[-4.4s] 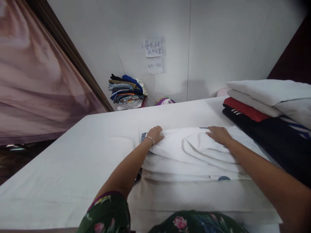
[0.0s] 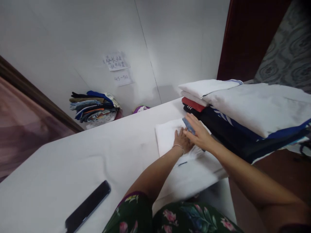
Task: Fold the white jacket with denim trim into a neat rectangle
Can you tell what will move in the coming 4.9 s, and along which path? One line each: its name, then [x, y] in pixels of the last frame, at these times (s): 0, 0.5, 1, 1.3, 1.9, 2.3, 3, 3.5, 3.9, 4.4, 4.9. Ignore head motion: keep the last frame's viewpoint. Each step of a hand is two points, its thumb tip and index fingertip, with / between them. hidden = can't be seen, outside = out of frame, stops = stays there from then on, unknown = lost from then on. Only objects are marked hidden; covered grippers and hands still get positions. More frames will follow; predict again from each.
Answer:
white jacket with denim trim: [181, 140] [183, 142] [184, 142] [164, 146] [160, 150] [162, 150] [164, 148] [161, 150] stops
left hand: [196, 140]/[192, 131] [179, 136]/[176, 129] [164, 135]/[162, 137] [145, 140]/[142, 141] [160, 148]/[154, 139] [162, 150]/[157, 142] [163, 149]/[159, 141] [148, 182]/[147, 167] [140, 181]/[143, 166] [140, 186]/[144, 167] [141, 139]/[141, 135]
right hand: [186, 132]/[185, 116] [188, 128]/[189, 122] [193, 126]/[195, 123] [175, 130]/[176, 126] [153, 137]/[153, 126] [160, 136]/[162, 130] [167, 147]/[166, 138] [180, 167]/[172, 156] [184, 161]/[172, 158] [188, 161]/[173, 159] [159, 133]/[158, 128]

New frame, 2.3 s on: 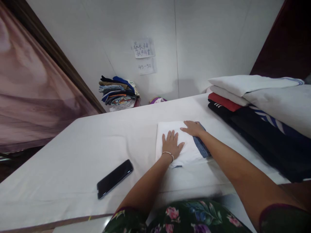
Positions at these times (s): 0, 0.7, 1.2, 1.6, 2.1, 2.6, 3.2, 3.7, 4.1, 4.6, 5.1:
left hand: [183, 142]/[178, 133] [185, 141]/[180, 133] [167, 169]/[167, 155] [160, 166]/[163, 153] [159, 170]/[163, 154] [163, 127]/[162, 124] [165, 122]/[162, 127] [176, 129]/[171, 122] [181, 137]/[177, 129] stops
right hand: [181, 128]/[183, 123] [189, 140]/[188, 131] [204, 163]/[196, 150] [208, 158]/[194, 152] [212, 159]/[195, 154] [183, 125]/[182, 120] [184, 122]/[189, 121] [184, 121]/[187, 120] [180, 130]/[180, 125] [192, 121]/[191, 118] [207, 126]/[202, 125]

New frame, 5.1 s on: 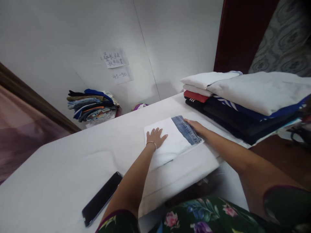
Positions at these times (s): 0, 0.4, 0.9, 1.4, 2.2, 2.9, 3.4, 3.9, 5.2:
right hand: [186, 120]/[183, 120] [195, 138]/[198, 140] [200, 135]/[201, 137] [201, 135]/[201, 134] [198, 126]/[198, 131] [196, 123]/[195, 126] [180, 130]/[181, 121] [192, 128]/[191, 128] [187, 121]/[191, 126]

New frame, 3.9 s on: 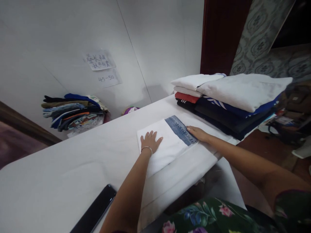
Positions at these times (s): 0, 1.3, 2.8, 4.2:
right hand: [186, 129]/[184, 129] [180, 122]/[184, 127] [181, 124]/[186, 128] [180, 122]/[181, 123]

